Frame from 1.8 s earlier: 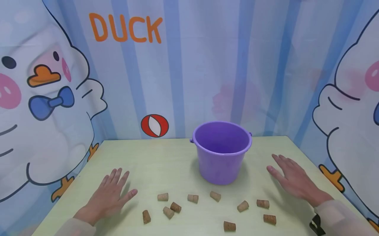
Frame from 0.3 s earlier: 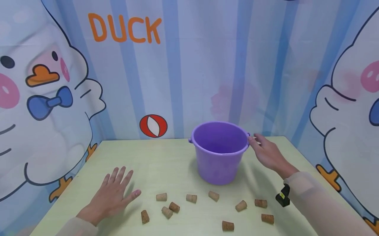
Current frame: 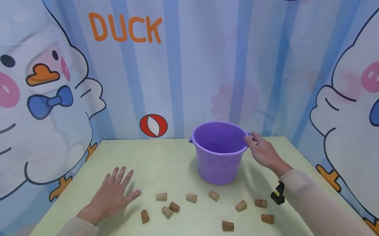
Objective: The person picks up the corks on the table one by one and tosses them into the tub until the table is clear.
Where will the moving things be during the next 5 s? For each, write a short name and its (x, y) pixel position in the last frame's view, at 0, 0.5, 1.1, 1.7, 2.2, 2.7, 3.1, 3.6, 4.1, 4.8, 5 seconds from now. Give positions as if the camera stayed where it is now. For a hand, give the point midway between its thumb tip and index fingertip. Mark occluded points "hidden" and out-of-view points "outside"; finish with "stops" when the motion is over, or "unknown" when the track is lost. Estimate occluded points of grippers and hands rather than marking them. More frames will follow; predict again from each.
purple plastic bucket: (219, 153) (219, 153) (215, 154) (209, 156) (203, 157) stops
right hand: (244, 132) (243, 131) (238, 133) (234, 134) (227, 135) (223, 136) stops

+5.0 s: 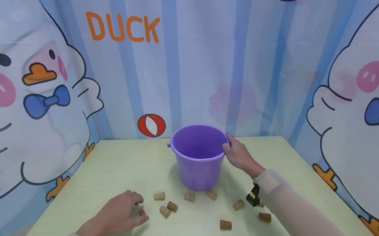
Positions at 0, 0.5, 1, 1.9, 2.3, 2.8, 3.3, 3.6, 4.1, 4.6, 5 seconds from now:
brown cork: (142, 214) (142, 215) (142, 214) (150, 196) (156, 190) (161, 180) (167, 169) (171, 161) (179, 153) (188, 148) (192, 146)
left hand: (149, 204) (148, 210) (146, 210) (155, 195) (160, 189) (164, 179) (169, 169) (173, 162) (180, 155) (188, 150) (192, 148)

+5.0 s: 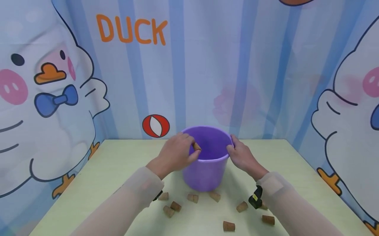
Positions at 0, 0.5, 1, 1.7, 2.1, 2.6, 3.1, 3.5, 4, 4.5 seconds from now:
left hand: (196, 149) (195, 142) (185, 143) (176, 153) (175, 159) (172, 169) (170, 177) (170, 183) (171, 186) (170, 189)

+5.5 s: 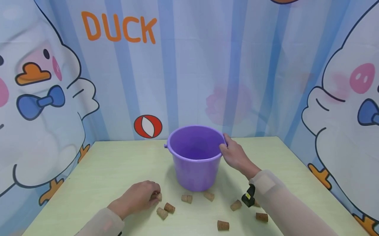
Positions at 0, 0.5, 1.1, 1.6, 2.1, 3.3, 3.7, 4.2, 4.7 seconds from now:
light tan cork: (158, 196) (159, 192) (162, 188) (164, 184) (165, 178) (171, 167) (173, 162) (176, 159) (180, 155)
left hand: (160, 192) (162, 189) (165, 186) (167, 182) (168, 176) (174, 167) (176, 162) (179, 159) (182, 155)

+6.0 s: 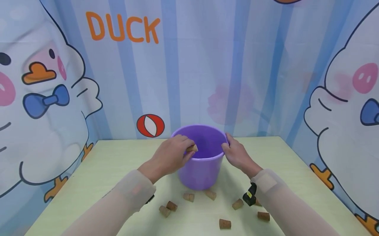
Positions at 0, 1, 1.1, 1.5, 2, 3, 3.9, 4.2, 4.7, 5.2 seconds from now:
left hand: (193, 150) (195, 145) (194, 145) (189, 146) (186, 149) (178, 158) (172, 169) (171, 173) (170, 183) (167, 191)

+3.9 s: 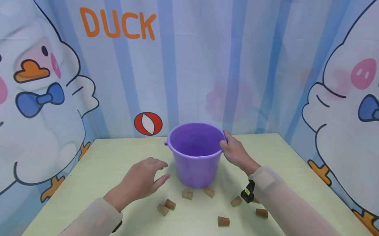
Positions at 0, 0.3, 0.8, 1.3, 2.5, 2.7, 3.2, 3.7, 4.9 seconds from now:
light tan cork: (163, 209) (163, 209) (163, 209) (163, 209) (163, 209) (163, 209) (162, 208) (161, 207) (165, 193)
left hand: (169, 168) (168, 172) (168, 181) (165, 189) (162, 202) (163, 202) (164, 203) (162, 201) (167, 190)

